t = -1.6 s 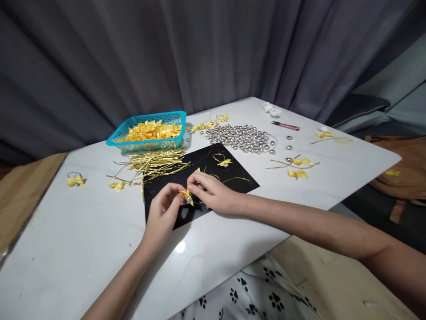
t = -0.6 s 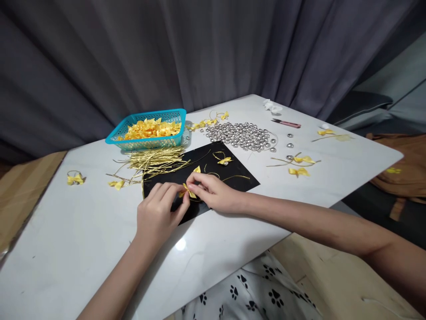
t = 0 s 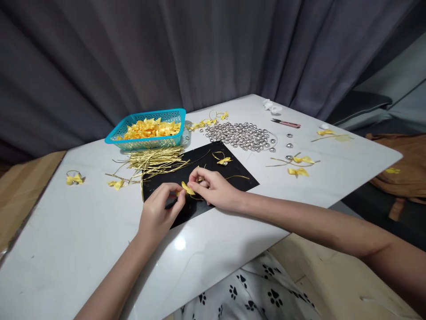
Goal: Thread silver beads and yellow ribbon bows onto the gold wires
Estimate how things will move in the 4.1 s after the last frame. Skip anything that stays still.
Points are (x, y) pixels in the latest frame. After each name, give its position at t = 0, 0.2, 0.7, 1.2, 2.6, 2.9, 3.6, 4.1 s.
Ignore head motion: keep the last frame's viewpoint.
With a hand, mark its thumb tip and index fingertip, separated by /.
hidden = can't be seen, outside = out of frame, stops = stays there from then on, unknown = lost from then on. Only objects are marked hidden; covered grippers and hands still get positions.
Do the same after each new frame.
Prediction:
yellow ribbon bow with silver bead and gold wire: (188, 188) (183, 186) (183, 184) (184, 185) (184, 187) (181, 187) (184, 186) (192, 201)
left hand: (181, 192)/(182, 193) (180, 191)/(181, 192) (187, 188)/(182, 183) (186, 187)/(180, 184) (187, 187)/(183, 187) (186, 185)/(183, 188) (187, 185)/(184, 187) (196, 201)/(191, 193)
right hand: (187, 185)/(191, 187) (184, 190)/(192, 187) (187, 184)/(191, 184) (190, 187)/(188, 187) (187, 187)/(194, 183) (186, 189)/(188, 188) (192, 188)/(194, 192) (196, 186)/(201, 189)

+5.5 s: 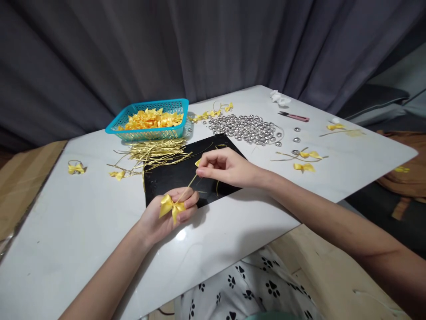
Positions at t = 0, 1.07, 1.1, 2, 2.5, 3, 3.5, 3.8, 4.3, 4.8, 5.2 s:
yellow ribbon bow with silver bead and gold wire: (172, 208) (174, 196) (176, 193) (189, 183) (188, 186) (185, 183) (186, 184) (187, 184) (189, 181) (189, 182) (186, 184)
left hand: (186, 204)/(172, 202) (181, 192)/(177, 194) (179, 191)/(177, 192) (188, 179)/(184, 175) (189, 180)/(185, 178) (186, 180)/(182, 177) (189, 181)/(183, 178) (188, 181)/(184, 176) (189, 179)/(189, 179) (193, 185)/(187, 177) (190, 179)/(189, 181)
right hand: (195, 173)/(202, 174) (197, 168)/(204, 171) (198, 168)/(204, 171) (194, 163)/(195, 158) (212, 152)/(227, 157) (244, 116)/(257, 131) (258, 103)/(262, 114) (208, 155)/(226, 159) (189, 180)/(193, 182) (186, 179)/(196, 186) (188, 185)/(197, 189)

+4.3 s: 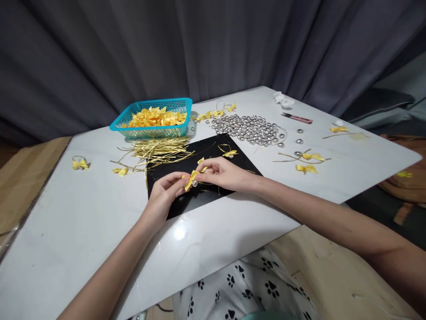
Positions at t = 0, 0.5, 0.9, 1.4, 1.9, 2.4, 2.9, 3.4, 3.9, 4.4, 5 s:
yellow ribbon bow with silver bead and gold wire: (192, 180) (192, 180) (189, 182) (180, 173) (174, 172) (181, 173) (190, 179) (190, 175) (187, 179) (193, 180) (206, 193)
left hand: (192, 177)/(191, 177) (196, 183)/(190, 175) (193, 177)/(192, 179) (183, 169)/(180, 173) (175, 166)/(173, 170) (186, 174)/(178, 166) (197, 183)/(185, 171) (192, 177)/(184, 178) (187, 175)/(188, 173) (196, 182)/(192, 174) (209, 196)/(206, 186)
right hand: (192, 178)/(195, 180) (189, 177)/(198, 184) (191, 183)/(199, 187) (205, 168)/(207, 166) (213, 205)/(227, 206) (204, 165)/(206, 158) (191, 175)/(194, 182) (190, 178)/(195, 172) (196, 184)/(195, 182) (197, 186)/(199, 183) (212, 157)/(217, 161)

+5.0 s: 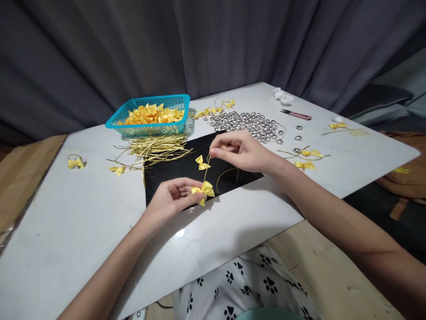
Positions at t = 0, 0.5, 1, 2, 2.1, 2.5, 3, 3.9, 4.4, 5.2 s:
yellow ribbon bow with silver bead and gold wire: (204, 191) (204, 188) (202, 189) (190, 184) (190, 183) (195, 181) (198, 186) (191, 177) stops
left hand: (207, 194)/(204, 185) (205, 191)/(204, 184) (204, 193)/(201, 187) (197, 188)/(191, 176) (199, 189)/(196, 179) (197, 179)/(199, 177) (203, 182)/(197, 175) (192, 178)/(188, 179) (192, 177)/(186, 180) (197, 179)/(193, 179)
right hand: (210, 154)/(215, 159) (219, 138)/(222, 142) (220, 140)/(220, 142) (185, 192)/(200, 194) (185, 190)/(199, 193) (198, 163)/(211, 171) (218, 139)/(224, 141) (192, 179)/(197, 182) (190, 180)/(200, 181) (192, 175)/(199, 184)

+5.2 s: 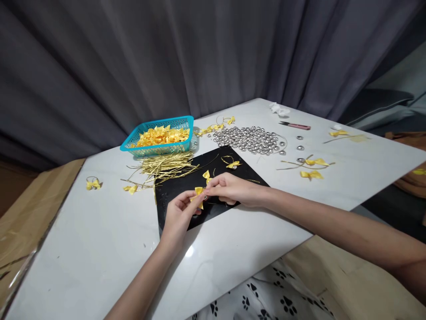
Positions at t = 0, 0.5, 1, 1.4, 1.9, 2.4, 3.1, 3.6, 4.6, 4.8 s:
yellow ribbon bow with silver bead and gold wire: (199, 195) (197, 196) (198, 193) (200, 197) (199, 198) (204, 205) (189, 192) (196, 192) (190, 186) (191, 188)
left hand: (206, 194)/(202, 195) (203, 196)/(195, 193) (203, 194)/(200, 188) (202, 193)/(199, 194) (198, 191)/(195, 194) (208, 203)/(206, 194) (191, 186)/(194, 187) (200, 194)/(195, 190) (190, 187)/(188, 186) (190, 187)/(188, 186)
right hand: (201, 191)/(207, 199) (200, 191)/(206, 193) (204, 200)/(210, 199) (204, 199)/(210, 201) (204, 181)/(214, 188) (229, 140)/(235, 141) (220, 248)/(232, 258) (195, 202)/(206, 199) (206, 180)/(210, 185) (209, 176)/(212, 182)

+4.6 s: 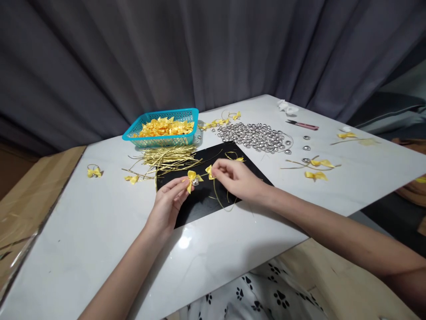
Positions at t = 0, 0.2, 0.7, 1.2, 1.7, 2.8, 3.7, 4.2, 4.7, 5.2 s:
yellow ribbon bow with silver bead and gold wire: (194, 180) (195, 182) (199, 185) (202, 186) (201, 186) (199, 190) (197, 187) (207, 192) (211, 200) (209, 196)
left hand: (194, 180)/(192, 179) (195, 180)/(192, 179) (196, 183)/(194, 182) (202, 188)/(195, 182) (205, 188)/(201, 184) (202, 183)/(198, 187) (195, 178)/(193, 183) (208, 190)/(202, 189) (212, 203)/(212, 200) (210, 196)/(206, 195)
right hand: (211, 174)/(214, 180) (213, 170)/(216, 176) (206, 193)/(214, 195) (202, 179)/(205, 187) (202, 180)/(210, 188) (203, 184)/(206, 187) (198, 202)/(195, 196) (215, 156)/(222, 163) (206, 156)/(215, 162) (206, 180)/(210, 177)

